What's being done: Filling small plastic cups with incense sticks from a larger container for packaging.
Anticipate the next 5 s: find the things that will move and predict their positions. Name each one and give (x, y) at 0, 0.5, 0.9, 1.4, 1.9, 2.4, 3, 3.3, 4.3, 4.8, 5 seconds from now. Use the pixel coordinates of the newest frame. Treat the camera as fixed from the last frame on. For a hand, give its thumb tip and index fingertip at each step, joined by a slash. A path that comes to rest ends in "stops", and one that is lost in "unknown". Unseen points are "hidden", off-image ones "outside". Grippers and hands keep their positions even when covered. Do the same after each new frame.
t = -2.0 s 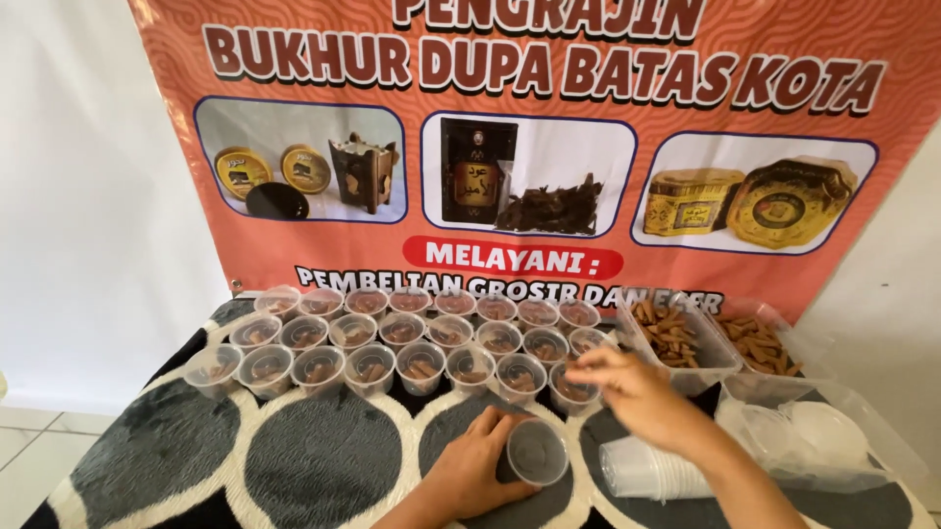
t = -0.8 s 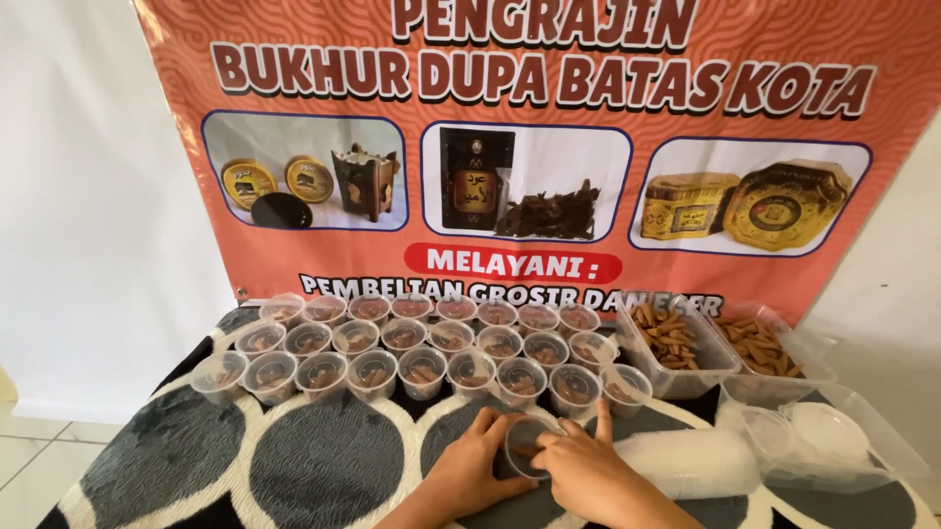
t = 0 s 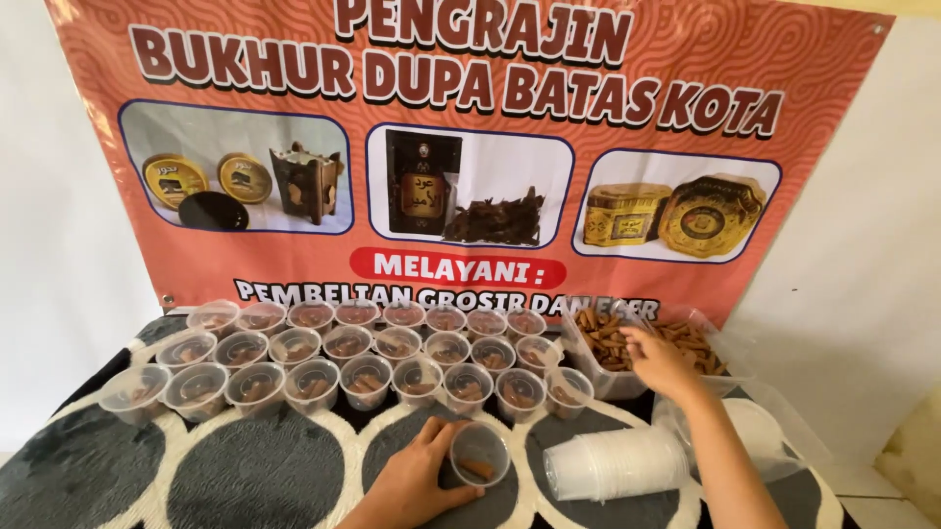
brown incense cone: hidden hidden hidden hidden hidden (499, 430) hidden hidden (482, 473) stops
left hand: (484, 491)/(472, 424) (483, 489)/(472, 426) (483, 490)/(476, 427) (484, 490)/(473, 427) (483, 495)/(475, 430) (483, 496)/(473, 429) (484, 495)/(474, 427) (484, 495)/(474, 428) (473, 509)/(480, 432) (447, 477)/(465, 427) (449, 481)/(466, 424)
right hand: (634, 349)/(618, 331) (613, 345)/(609, 343) (606, 339)/(611, 337) (613, 323)/(613, 325) (606, 329)/(607, 356) (486, 416)/(509, 441) (469, 457)/(481, 470) (471, 460)/(488, 475) (610, 352)/(615, 358) unknown

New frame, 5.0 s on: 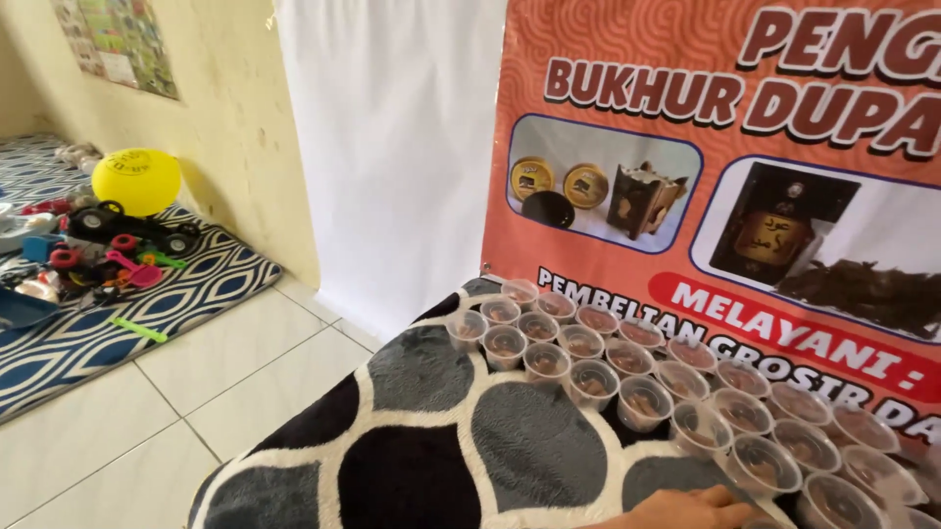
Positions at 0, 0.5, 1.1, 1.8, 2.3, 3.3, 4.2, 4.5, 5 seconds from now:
brown incense cone: hidden outside (930, 513) hidden hidden outside outside stops
left hand: outside/(762, 510) outside outside/(785, 522) outside/(782, 527) outside/(781, 527) outside/(773, 524) outside stops

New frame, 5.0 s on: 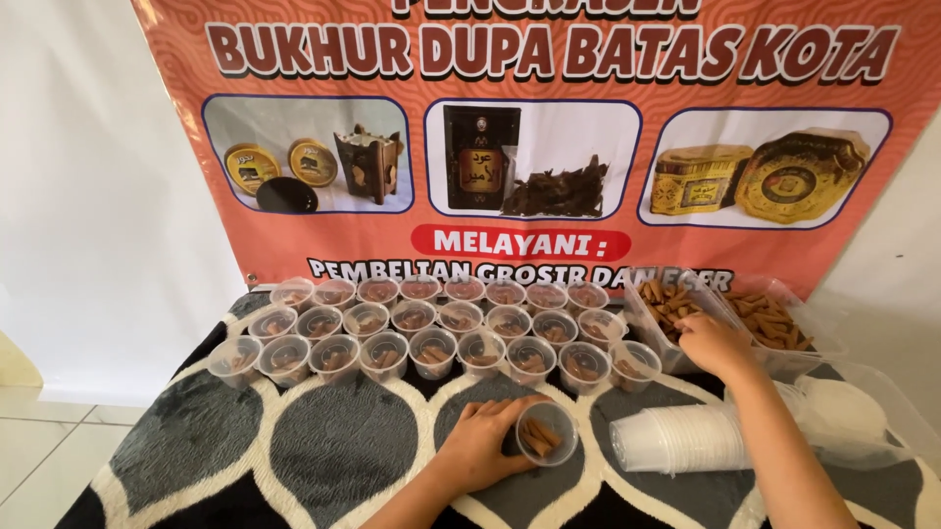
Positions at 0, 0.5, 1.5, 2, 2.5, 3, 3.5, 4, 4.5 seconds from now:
brown incense cone: hidden (680, 310) (532, 434) stops
right hand: (690, 338)/(673, 325) (702, 325)/(682, 318) (558, 426)/(543, 439) (560, 425)/(542, 434) (550, 440)/(562, 454) (560, 410)/(559, 415) (697, 319)/(690, 315) (687, 328)/(704, 356) (684, 323)/(688, 339)

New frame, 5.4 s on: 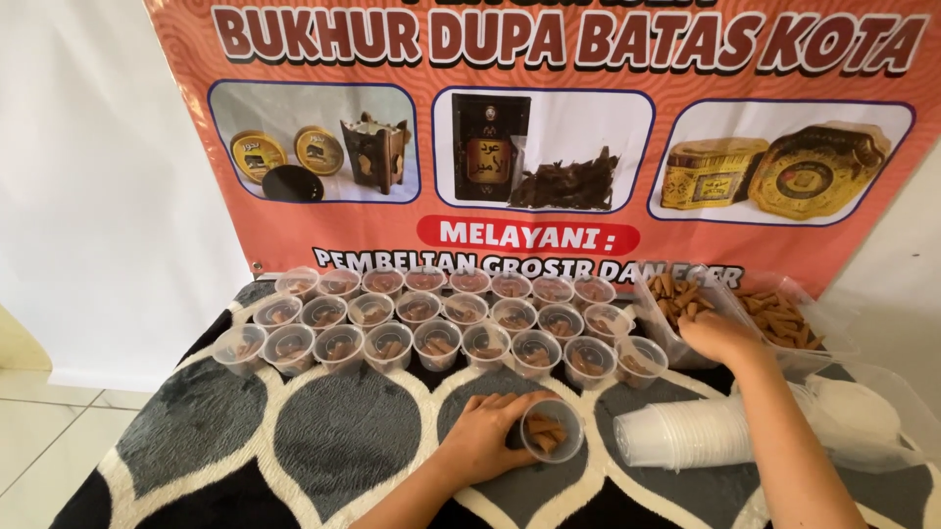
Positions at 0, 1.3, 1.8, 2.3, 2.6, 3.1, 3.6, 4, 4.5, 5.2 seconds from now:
small clear plastic cup: (550, 431) (548, 432) (547, 429) (549, 425) (548, 425) (539, 417) (542, 421) (541, 422) (540, 422) (537, 408)
round clear plastic lid: hidden hidden hidden hidden hidden hidden hidden hidden (789, 409) (596, 360)
brown incense cone: hidden hidden (690, 317) (610, 332) (552, 420) (537, 429) stops
left hand: (543, 456)/(555, 397) (542, 454)/(554, 395) (541, 454)/(551, 392) (544, 456)/(547, 387) (547, 457)/(544, 389) (551, 451)/(539, 384) (543, 456)/(541, 390) (544, 454)/(542, 390) (542, 454)/(541, 391) (547, 434)/(539, 371)
right hand: (682, 318)/(691, 323) (692, 325)/(685, 330) (706, 325)/(689, 312) (624, 340)/(611, 338) (559, 419)/(556, 427) (545, 423)/(545, 430) (626, 385)/(603, 383) (776, 404)/(774, 374) (801, 390)/(788, 395) (627, 406)/(635, 407)

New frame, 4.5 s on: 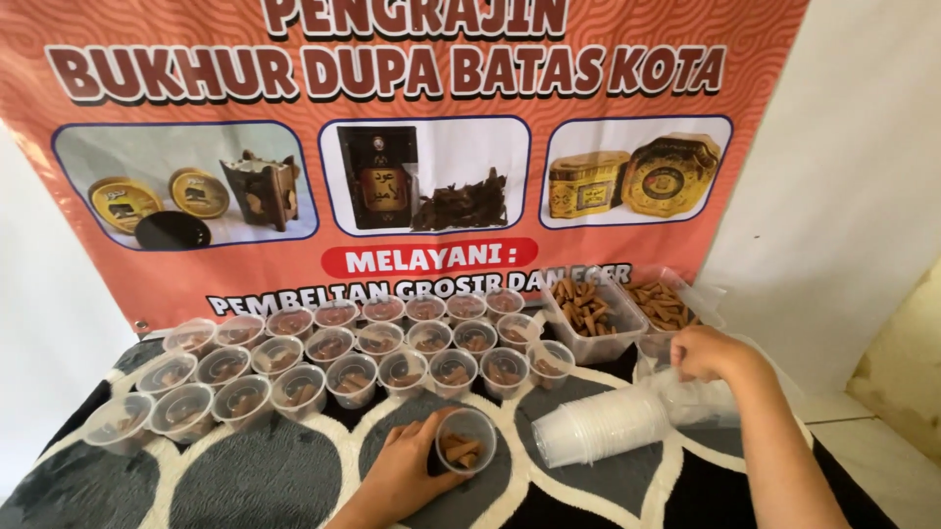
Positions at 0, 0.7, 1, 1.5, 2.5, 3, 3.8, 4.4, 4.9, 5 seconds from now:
small clear plastic cup: (463, 442) (456, 429) (449, 419) (446, 420) (454, 445) (461, 454) (461, 429) (461, 451) (468, 448) (468, 445)
round clear plastic lid: (679, 385) (502, 373) (448, 411) (449, 413) (452, 436) (460, 447) (460, 421) (460, 443) (467, 439) (467, 437)
left hand: (468, 475)/(462, 411) (468, 454)/(455, 391) (462, 442)/(440, 390) (454, 450)/(438, 392) (450, 418)/(445, 406) (461, 423)/(452, 428) (440, 409)/(446, 401) (462, 425)/(463, 413) (467, 422)/(460, 404) (466, 423)/(456, 402)
right hand: (686, 367)/(677, 373) (534, 412)/(542, 412) (481, 435)/(484, 438) (466, 450)/(472, 441) (466, 418)/(450, 409) (466, 426)/(450, 424) (479, 414)/(470, 409) (465, 429)/(453, 413) (475, 423)/(465, 407) (479, 421)/(468, 404)

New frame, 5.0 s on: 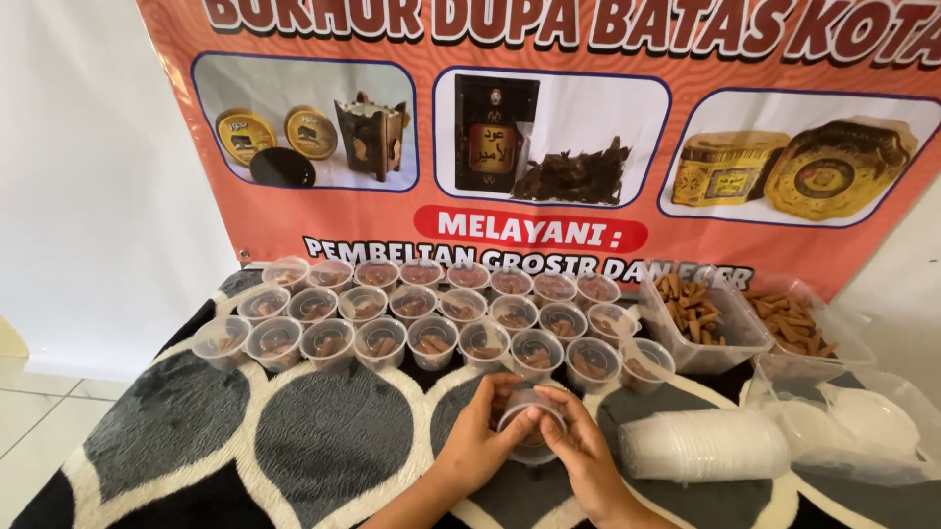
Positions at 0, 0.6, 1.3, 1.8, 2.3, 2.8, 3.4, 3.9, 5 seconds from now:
small clear plastic cup: (531, 432) (509, 413) (524, 436) (536, 409) (527, 427) (530, 429) (524, 421) (531, 417) (524, 410)
round clear plastic lid: (531, 423) (511, 409) (524, 428) (539, 403) (529, 420) (532, 422) (525, 416) (532, 413) (524, 402)
left hand: (535, 410)/(524, 384) (513, 392)/(508, 378) (534, 408)/(521, 402) (525, 405)/(516, 383) (525, 405)/(521, 382) (530, 408)/(525, 396) (515, 399)/(512, 382) (528, 410)/(520, 375) (542, 440)/(509, 379)
right hand: (546, 410)/(534, 389) (525, 422)/(523, 397) (532, 416)/(522, 402) (552, 398)/(541, 383) (535, 406)/(527, 393) (537, 409)/(532, 397) (526, 412)/(523, 388) (537, 404)/(535, 388) (501, 440)/(544, 382)

